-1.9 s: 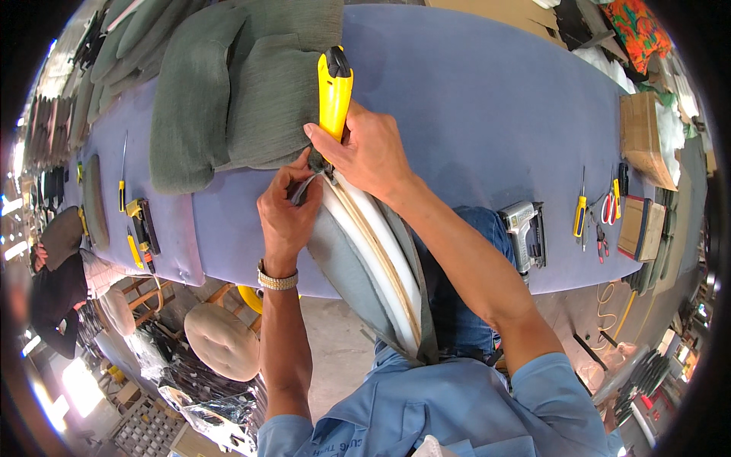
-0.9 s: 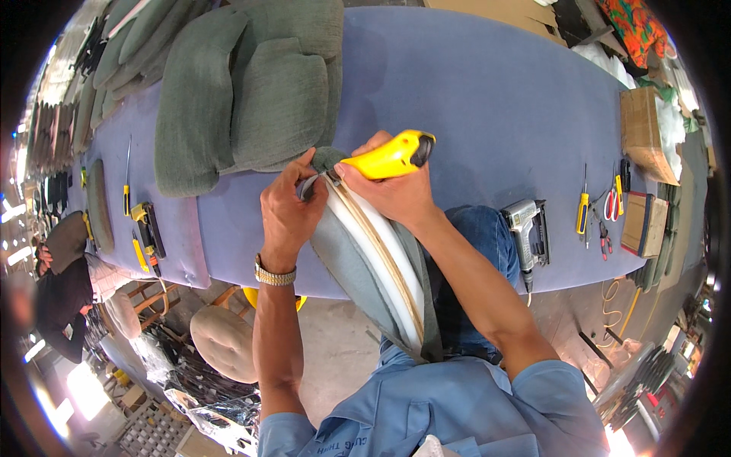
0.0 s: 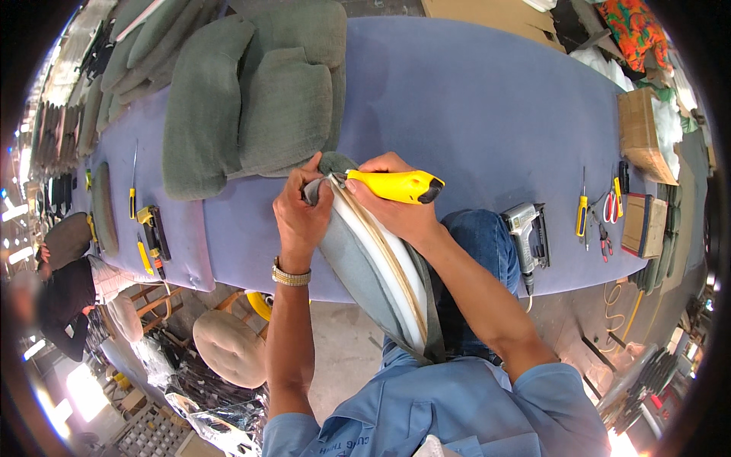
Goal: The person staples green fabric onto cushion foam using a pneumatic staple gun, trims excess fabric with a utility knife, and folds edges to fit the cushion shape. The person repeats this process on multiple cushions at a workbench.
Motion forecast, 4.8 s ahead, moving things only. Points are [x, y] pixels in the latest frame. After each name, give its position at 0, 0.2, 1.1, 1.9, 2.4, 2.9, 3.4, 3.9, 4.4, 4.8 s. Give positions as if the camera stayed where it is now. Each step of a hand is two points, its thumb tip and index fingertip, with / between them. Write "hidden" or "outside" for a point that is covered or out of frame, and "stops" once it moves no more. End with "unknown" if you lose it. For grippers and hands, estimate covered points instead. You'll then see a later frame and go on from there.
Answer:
green fabric cushion with exposed white foam: [378, 263] [381, 264] [382, 256] [371, 263] [388, 270] [448, 208] [447, 182] [433, 191] [433, 197] [431, 199]
yellow utility knife: [394, 186] [405, 200] [472, 237] [444, 249] [409, 173] [435, 123] [568, 210] [552, 223] stops
left hand: [325, 182]/[316, 180] [327, 182]/[320, 181] [318, 196]/[327, 196] [258, 154]/[301, 159] [265, 308]/[297, 278] [423, 272]/[397, 247] [408, 261]/[376, 244] [414, 274]/[386, 260] [421, 272]/[395, 258] [420, 274]/[393, 259]
right hand: [348, 185]/[360, 175] [359, 198]/[369, 183] [444, 234]/[442, 212] [424, 258]/[436, 252] [428, 182]/[412, 160] [450, 123]/[449, 112] [560, 211]/[571, 207] [420, 259]/[424, 250] [418, 268]/[422, 260] [411, 269]/[417, 259]

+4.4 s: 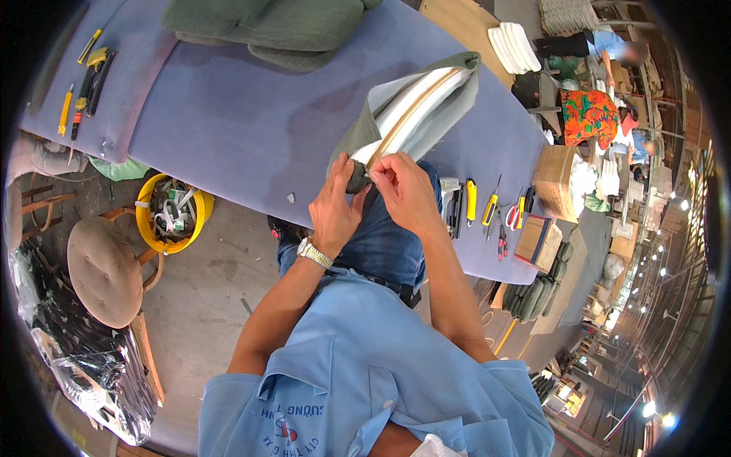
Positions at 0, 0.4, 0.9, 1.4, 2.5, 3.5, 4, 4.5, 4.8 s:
green fabric cushion with exposed white foam: [409, 119] [409, 119] [407, 114] [396, 110] [407, 125] [410, 119] [404, 121] [400, 111] [399, 114]
silver pneumatic staple gun: [451, 206] [451, 206] [451, 206] hidden [486, 193] [402, 199] [390, 200] [389, 186] [388, 189]
left hand: [365, 188]/[351, 163] [364, 189]/[351, 161] [352, 188]/[350, 158] [339, 180]/[338, 150] [361, 189]/[360, 159] [357, 191]/[358, 159] [347, 194]/[347, 159] [346, 183]/[333, 149] [345, 186]/[336, 152]
right hand: [374, 174]/[378, 170] [367, 173]/[375, 166] [365, 166]/[370, 171] [434, 175]/[438, 164] [460, 206]/[470, 184] [394, 215]/[398, 193] [383, 212]/[386, 188] [378, 198]/[379, 181] [378, 204]/[378, 186]

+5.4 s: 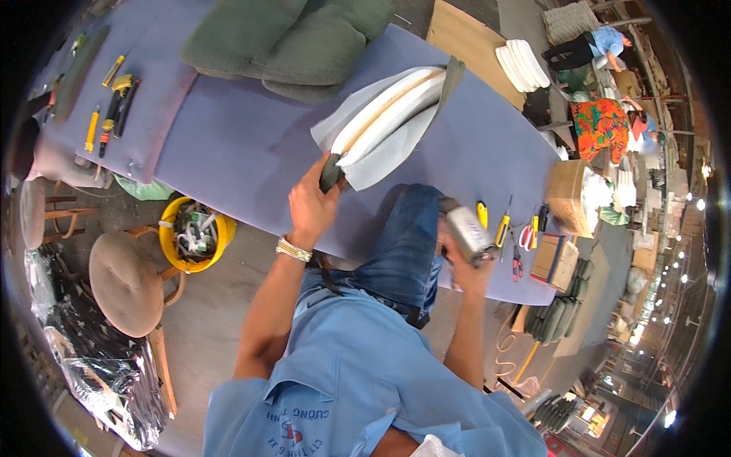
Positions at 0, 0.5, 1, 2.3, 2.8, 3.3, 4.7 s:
green fabric cushion with exposed white foam: [386, 121] [284, 201] [263, 169] [413, 183] [402, 186] [394, 190] [412, 187]
yellow utility knife: [482, 215] [482, 215] [482, 215] [482, 215] [480, 213] [527, 145] [483, 135]
silver pneumatic staple gun: [466, 231] [455, 223] [448, 233] stops
left hand: [338, 186]/[328, 155] [184, 186]/[228, 142] [257, 165]/[253, 144] [399, 124]/[398, 116] [390, 112]/[380, 105] [377, 104]/[374, 107] [379, 107]/[373, 110]
right hand: [445, 238]/[459, 232] [444, 223]/[459, 213] [343, 184]/[342, 164] [433, 151]/[434, 145] [470, 220]/[479, 214] [471, 136]/[480, 125] [413, 134]/[417, 120]

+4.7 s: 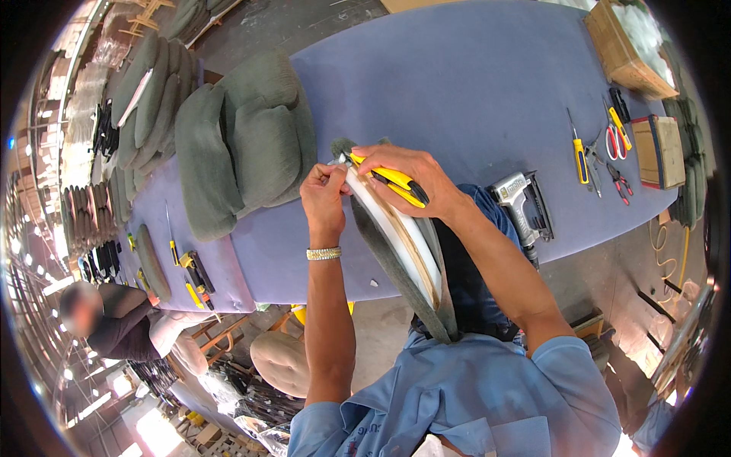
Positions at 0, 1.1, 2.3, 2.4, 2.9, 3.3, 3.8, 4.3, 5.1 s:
green fabric cushion with exposed white foam: [404, 244] [426, 231] [397, 293] [397, 293] [397, 293] [430, 241] [448, 209] [378, 240] [446, 270]
yellow utility knife: [394, 183] [450, 173] [551, 190] stops
small gray fabric scrap: hidden [346, 180] [408, 329] [531, 417] hidden hidden hidden hidden hidden
left hand: [341, 165]/[341, 171] [337, 186]/[336, 190] [420, 336]/[407, 308] [527, 413]/[531, 403] [366, 282]/[360, 273] [384, 270]/[382, 266] [352, 316]/[355, 316] [361, 243]/[375, 224] [442, 318]/[423, 272]
right hand: [375, 184]/[365, 168] [426, 170]/[429, 160] [387, 313]/[392, 313] [359, 366]/[377, 373] [483, 260]/[476, 266] [500, 222]/[499, 227] [492, 154]/[498, 143] [400, 205]/[392, 215] outside

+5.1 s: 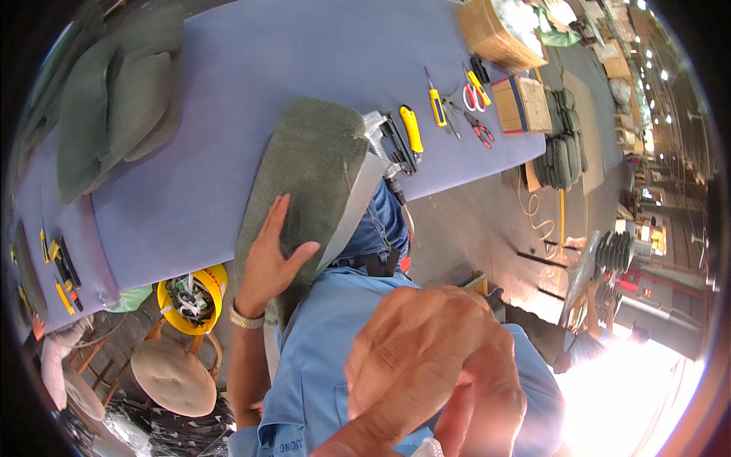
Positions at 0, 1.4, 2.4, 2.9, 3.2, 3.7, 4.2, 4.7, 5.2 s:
green fabric cushion with exposed white foam: [306, 194] [301, 209] [270, 189] [281, 182] [281, 183] [264, 180] [246, 177] [238, 183] [239, 187]
left hand: [311, 245]/[281, 197] [235, 275]/[239, 272] [267, 139]/[258, 129] [267, 126]/[264, 131] [268, 135]/[263, 133] [289, 149]/[282, 130] [303, 150]/[299, 137] [301, 145]/[300, 134] [306, 148]/[308, 134]
right hand: outside [353, 146]/[330, 111] [281, 134]/[270, 116] [288, 135]/[276, 117] [289, 137]/[277, 117] [294, 135]/[282, 108] [298, 130]/[284, 107] [292, 127]/[284, 110] [292, 121]/[286, 110]

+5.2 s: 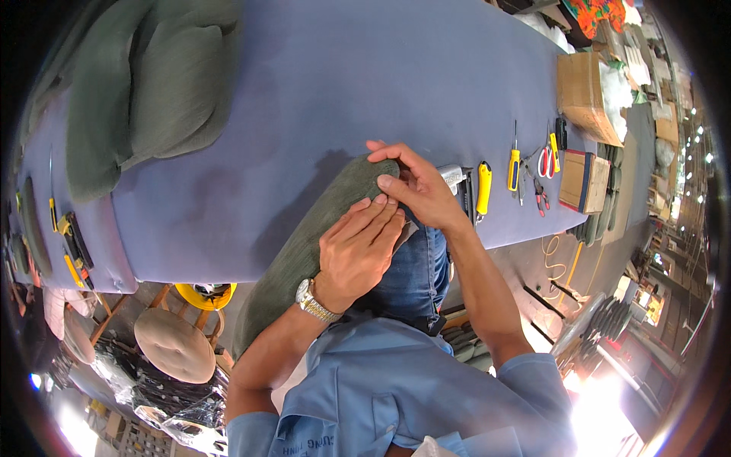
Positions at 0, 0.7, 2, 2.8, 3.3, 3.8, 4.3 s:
green fabric cushion with exposed white foam: [306, 254] [339, 218] [295, 250] [332, 264] [300, 244] [343, 211] [343, 202]
silver pneumatic staple gun: [459, 187] [459, 187] [459, 187] [459, 187] [442, 179] [470, 173] [470, 173]
left hand: [391, 227]/[399, 214] [339, 372]/[313, 347] [255, 324]/[232, 308] [308, 358]/[284, 329] [317, 340]/[306, 329] [391, 276]/[378, 285] [247, 176]/[242, 169]
right hand: [379, 180]/[372, 160] [402, 127]/[389, 112] [388, 126]/[375, 112] [382, 184]/[378, 160] [444, 212]/[455, 193] [445, 194]/[442, 181] [441, 208]/[436, 210]

